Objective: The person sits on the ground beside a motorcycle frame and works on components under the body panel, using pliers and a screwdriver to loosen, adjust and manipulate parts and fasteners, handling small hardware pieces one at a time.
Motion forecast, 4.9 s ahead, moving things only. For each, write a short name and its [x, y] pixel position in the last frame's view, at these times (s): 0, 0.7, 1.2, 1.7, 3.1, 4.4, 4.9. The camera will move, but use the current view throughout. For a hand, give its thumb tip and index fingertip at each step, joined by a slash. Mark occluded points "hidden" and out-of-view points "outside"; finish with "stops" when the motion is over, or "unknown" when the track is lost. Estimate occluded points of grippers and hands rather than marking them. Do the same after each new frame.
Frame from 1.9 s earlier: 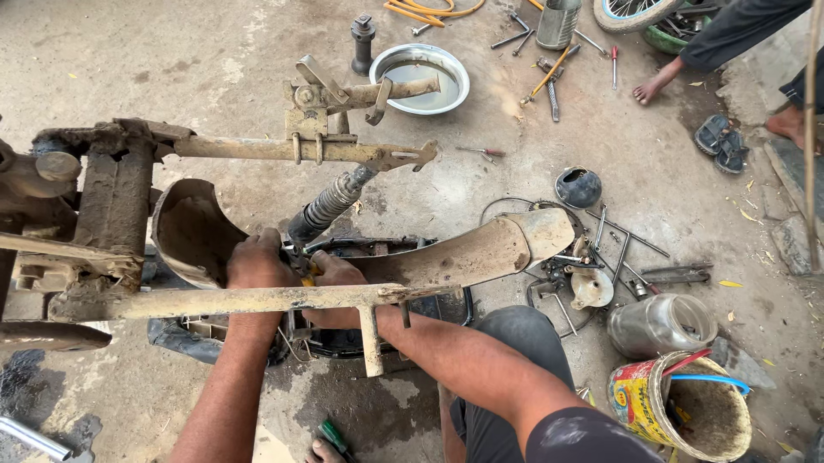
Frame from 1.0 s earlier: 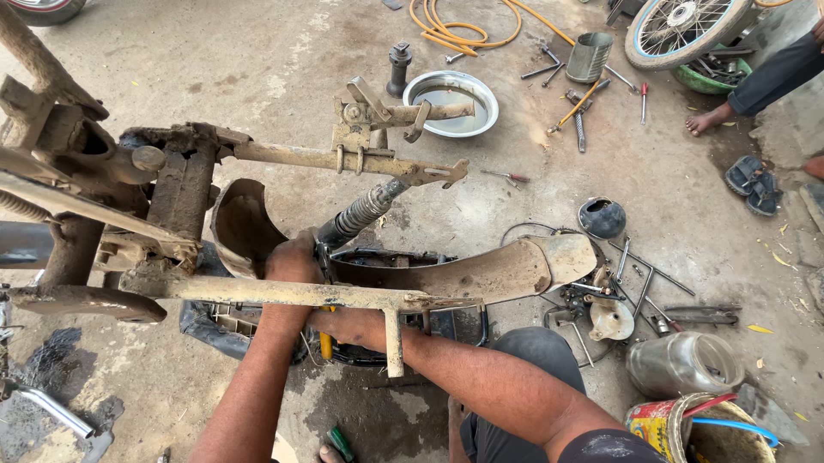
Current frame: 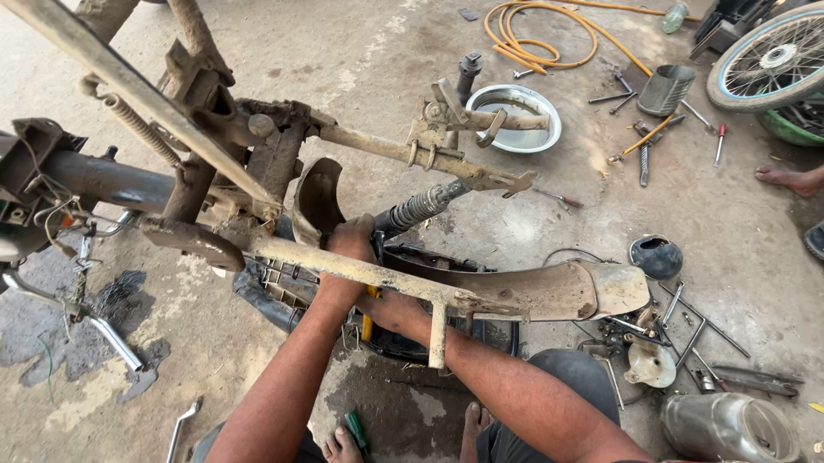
yellow-handled pliers: [369, 306] [385, 389] stops
silver socket wrench: hidden hidden hidden hidden [366, 237] [376, 235] [345, 237]
left hand: [367, 241]/[366, 236] [372, 256]/[371, 238] [361, 249]/[361, 242] [364, 237]/[358, 234] [354, 249]/[350, 230] [367, 250]/[363, 222] [342, 296]/[322, 289]
right hand: [348, 304]/[363, 304] [354, 312]/[369, 307] [384, 231]/[376, 253] [381, 230]/[371, 247] [361, 237]/[371, 240] [372, 235]/[374, 232] [360, 235]/[364, 235]

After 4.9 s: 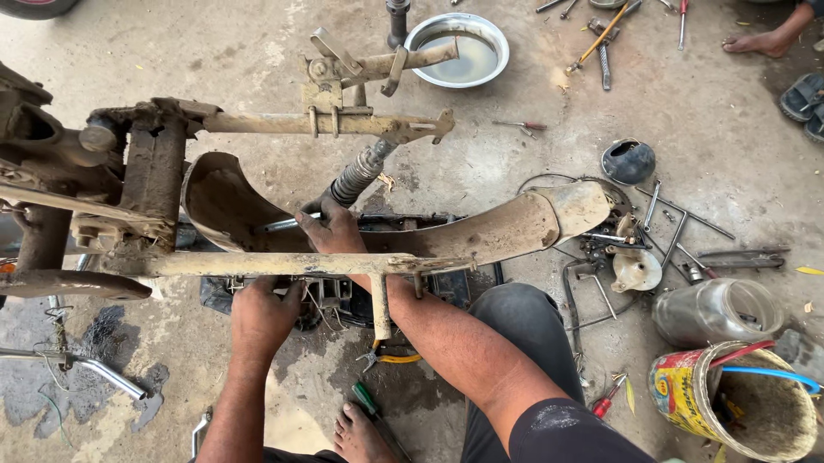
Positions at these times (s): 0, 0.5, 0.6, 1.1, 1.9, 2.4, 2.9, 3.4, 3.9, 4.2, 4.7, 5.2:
left hand: [302, 283]/[281, 281] [317, 287]/[301, 283] [320, 289]/[305, 286] [314, 280]/[303, 275] [315, 278]/[304, 277] [314, 277]/[306, 273] [310, 276]/[299, 273] [311, 279]/[303, 272] [309, 275]/[302, 272] [310, 279]/[303, 269] [309, 284]/[300, 276] [314, 284]/[304, 277]
right hand: [303, 218]/[308, 216] [298, 218]/[297, 210] [296, 223]/[295, 210] [294, 208]/[292, 199] [298, 218]/[292, 201] [305, 219]/[296, 209] [300, 214]/[300, 206] [294, 222]/[286, 215] [306, 211]/[307, 206] [308, 207]/[308, 206] [302, 213]/[297, 212] [301, 216]/[296, 214]

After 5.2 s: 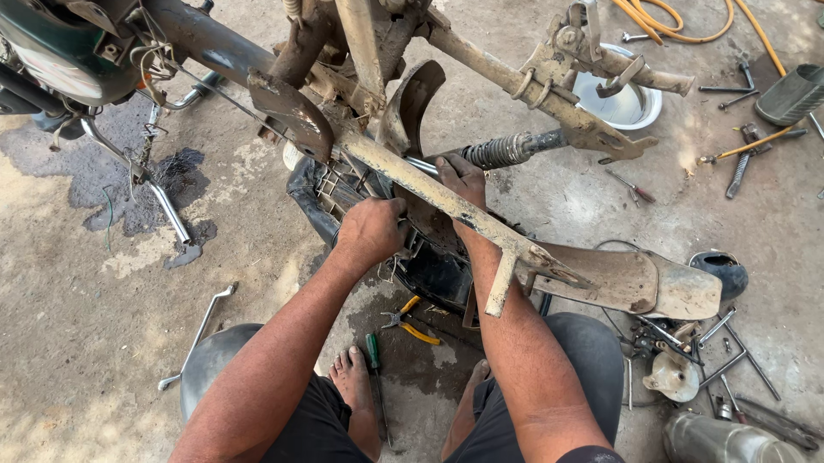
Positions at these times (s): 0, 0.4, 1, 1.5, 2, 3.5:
left hand: [407, 229]/[400, 218] [405, 228]/[400, 215] [403, 229]/[395, 220] [392, 231]/[385, 228] [389, 232]/[383, 225] [465, 235]/[456, 230]
right hand: [435, 163]/[427, 158] [427, 171]/[428, 153] [400, 170]/[418, 164] [385, 161]/[408, 153] [382, 159]/[405, 153] [471, 265]/[481, 252]

